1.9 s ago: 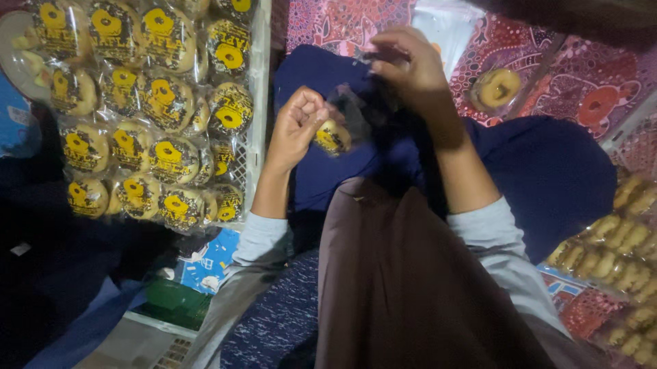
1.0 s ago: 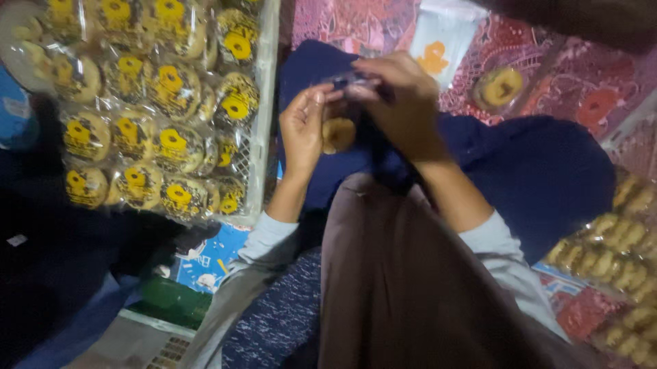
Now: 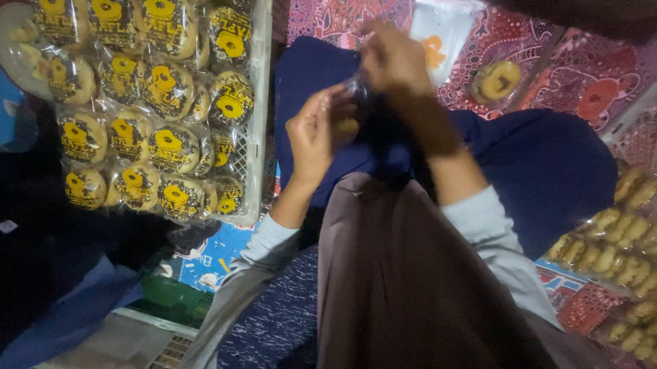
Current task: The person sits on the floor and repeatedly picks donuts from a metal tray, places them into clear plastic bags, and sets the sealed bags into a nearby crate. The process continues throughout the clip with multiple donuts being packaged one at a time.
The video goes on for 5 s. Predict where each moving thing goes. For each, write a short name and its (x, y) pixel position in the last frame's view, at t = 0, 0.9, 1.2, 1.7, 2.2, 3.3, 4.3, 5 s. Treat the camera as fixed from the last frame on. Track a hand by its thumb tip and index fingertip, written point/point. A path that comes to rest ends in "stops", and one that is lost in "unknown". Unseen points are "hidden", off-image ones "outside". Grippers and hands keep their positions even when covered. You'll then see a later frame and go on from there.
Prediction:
bagged donut: (347, 125) (340, 124) (334, 128) (324, 121) (348, 129) (510, 77) outside hidden
bagged donut: (499, 81) (499, 81) (499, 81) (499, 81) (499, 81) (527, 80) outside hidden
left hand: (325, 102)/(336, 88) (313, 94)/(326, 81) (304, 93)/(320, 82) (284, 101)/(291, 77) (329, 106)/(336, 105) (489, 77)/(500, 63) (438, 22)/outside (459, 43)/(469, 37)
right hand: (370, 49)/(366, 33) (340, 95)/(340, 73) (378, 60)/(371, 52) (359, 100)/(382, 55) (373, 97)/(347, 94) (524, 75)/(539, 66) outside (593, 72)/(652, 39)

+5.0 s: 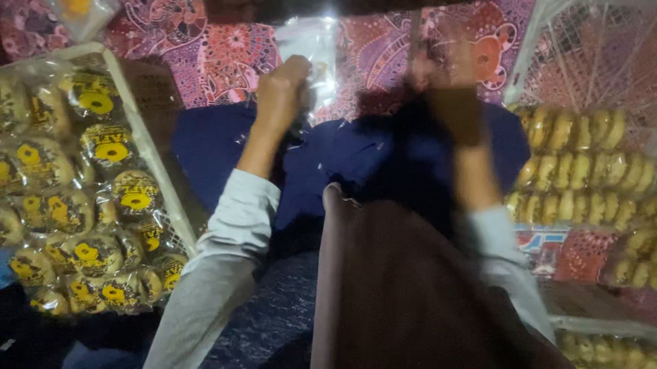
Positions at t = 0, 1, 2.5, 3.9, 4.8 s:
chocolate sprinkle donut: hidden hidden (232, 73) (231, 159) (319, 97)
clear plastic bag with yellow logo: (311, 72) (250, 54) (207, 63) (231, 157) (318, 98)
left hand: (304, 82)/(308, 75) (234, 64)/(212, 39) (254, 122)/(235, 114) (191, 183)/(186, 173) (299, 110)/(293, 105)
right hand: (425, 67)/(452, 27) (257, 90)/(245, 65) (252, 105)/(237, 65) (248, 181)/(236, 151) (313, 96)/(321, 81)

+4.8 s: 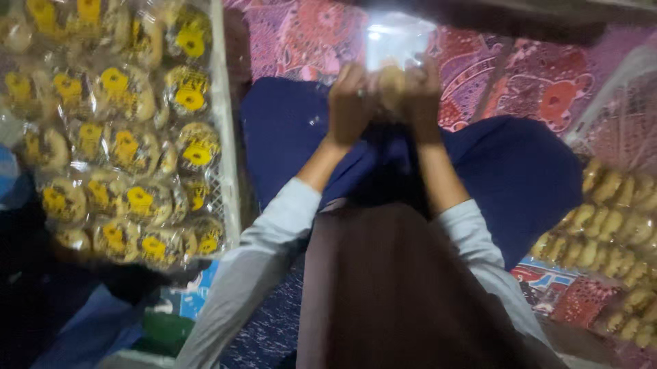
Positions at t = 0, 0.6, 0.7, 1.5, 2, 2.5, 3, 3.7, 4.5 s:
chocolate sprinkle donut: (390, 86) (472, 85) stops
clear plastic bag with yellow logo: (388, 86) (472, 85) stops
chocolate sprinkle donut: hidden hidden hidden hidden hidden (478, 50) (396, 74) (321, 127) (282, 169)
clear plastic bag with yellow logo: hidden (396, 52) (399, 47) (404, 73) (373, 32) (348, 27) (340, 30) (319, 115) (288, 155)
left hand: (375, 95)/(371, 88) (391, 53)/(386, 37) (392, 52)/(387, 43) (394, 73)/(399, 61) (349, 16)/(341, 10) (306, 8)/(338, 7) (304, 8)/outside (329, 141)/(331, 130) (275, 152)/(276, 137)
right hand: (389, 83)/(403, 71) (432, 48)/(438, 31) (420, 39)/(427, 26) (411, 87)/(410, 65) outside (506, 57)/(506, 14) (371, 92)/(409, 48) (350, 139)/(344, 103) (326, 107)/(321, 95)

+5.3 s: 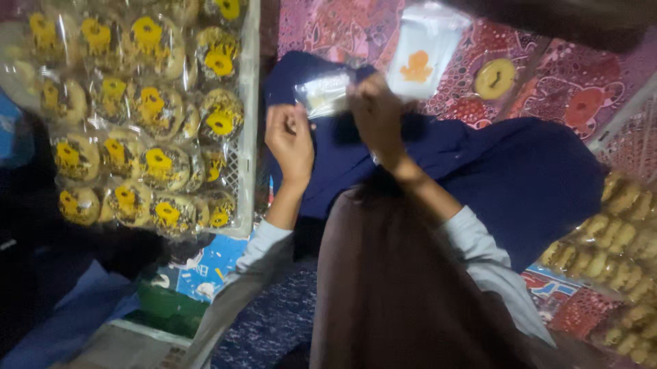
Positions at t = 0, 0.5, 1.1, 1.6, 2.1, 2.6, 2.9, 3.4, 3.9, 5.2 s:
chocolate sprinkle donut: (326, 95) (480, 68) (489, 73) stops
clear plastic bag with yellow logo: (326, 94) (477, 69) (487, 72) stops
chocolate sprinkle donut: hidden hidden hidden hidden hidden (547, 20) (427, 34) (381, 61) (317, 137) (338, 113)
clear plastic bag with yellow logo: hidden hidden (430, 5) (451, 9) outside outside outside (389, 34) (316, 116) (338, 107)
clear plastic bag with yellow logo: hidden hidden hidden hidden hidden hidden hidden (352, 3) (365, 15) (365, 15)
left hand: (303, 101)/(303, 110) (415, 24)/outside (416, 3)/outside (433, 66)/(439, 52) outside outside outside (408, 122)/(408, 68) (296, 98)/(301, 92) (311, 104)/(310, 119)
right hand: (354, 88)/(362, 97) (514, 50)/(523, 45) (442, 14)/(444, 18) (448, 36)/(450, 28) outside (559, 53)/(559, 3) (415, 59)/(468, 14) (412, 71)/(420, 32) (316, 125)/(314, 114) (368, 90)/(369, 101)

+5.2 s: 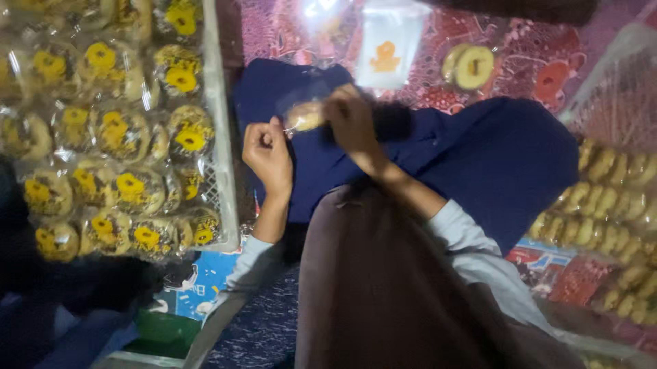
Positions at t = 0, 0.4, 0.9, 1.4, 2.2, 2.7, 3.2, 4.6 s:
chocolate sprinkle donut: (474, 68) (474, 68) (473, 52) hidden hidden hidden hidden hidden
clear plastic bag with yellow logo: (475, 68) (475, 68) (474, 53) hidden hidden hidden hidden hidden
chocolate sprinkle donut: (456, 64) (456, 64) (464, 48) hidden hidden hidden hidden hidden
clear plastic bag with yellow logo: (454, 64) (454, 64) (464, 48) hidden hidden hidden hidden hidden
chocolate sprinkle donut: (306, 116) (380, 77) (458, 46) hidden hidden hidden hidden hidden
clear plastic bag with yellow logo: (306, 111) (385, 77) (458, 46) hidden hidden hidden hidden hidden
clear plastic bag with yellow logo: (324, 18) (324, 18) (324, 18) (324, 18) (359, 3) (396, 10) (395, 17) outside
left hand: (278, 110)/(279, 125) (387, 80)/(369, 47) (460, 53)/(448, 44) (444, 61)/(439, 42) outside (371, 13)/outside (371, 23)/(375, 10) outside
right hand: (333, 90)/(336, 101) (412, 85)/(413, 87) (471, 48)/(485, 43) (576, 133)/(590, 130) (425, 30)/outside outside (408, 8)/(411, 2) (339, 22)/outside

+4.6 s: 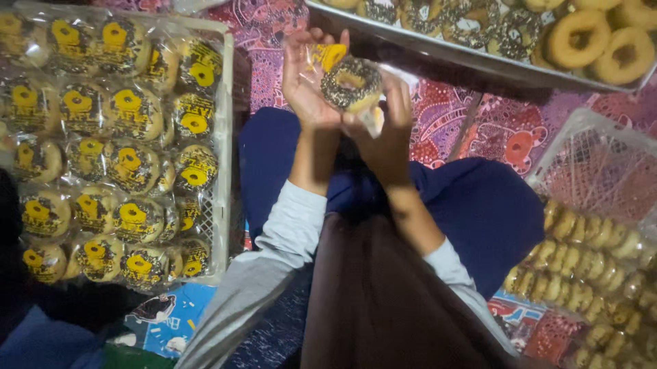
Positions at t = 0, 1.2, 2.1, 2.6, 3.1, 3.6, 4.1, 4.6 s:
clear plastic bag with yellow logo: (326, 59) (305, 172) (293, 148) (420, 100) (447, 128) stops
chocolate sprinkle donut: (352, 84) (309, 180) (294, 148) (419, 99) (447, 128) stops
clear plastic bag with yellow logo: hidden hidden hidden hidden (423, 72) (419, 98) (320, 75) (284, 49)
left hand: (280, 45)/(301, 32) (293, 153)/(300, 149) (272, 153)/(273, 153) (397, 92)/(394, 85) (407, 81)/(403, 75) (391, 77)/(391, 47) (311, 73)/(303, 53) (251, 45)/(275, 29)
right hand: (351, 112)/(374, 75) (300, 157)/(291, 138) (319, 143)/(309, 136) (436, 100)/(447, 88) (424, 83)/(453, 59) (417, 103)/(415, 88) (352, 92)/(342, 79) (371, 35)/outside

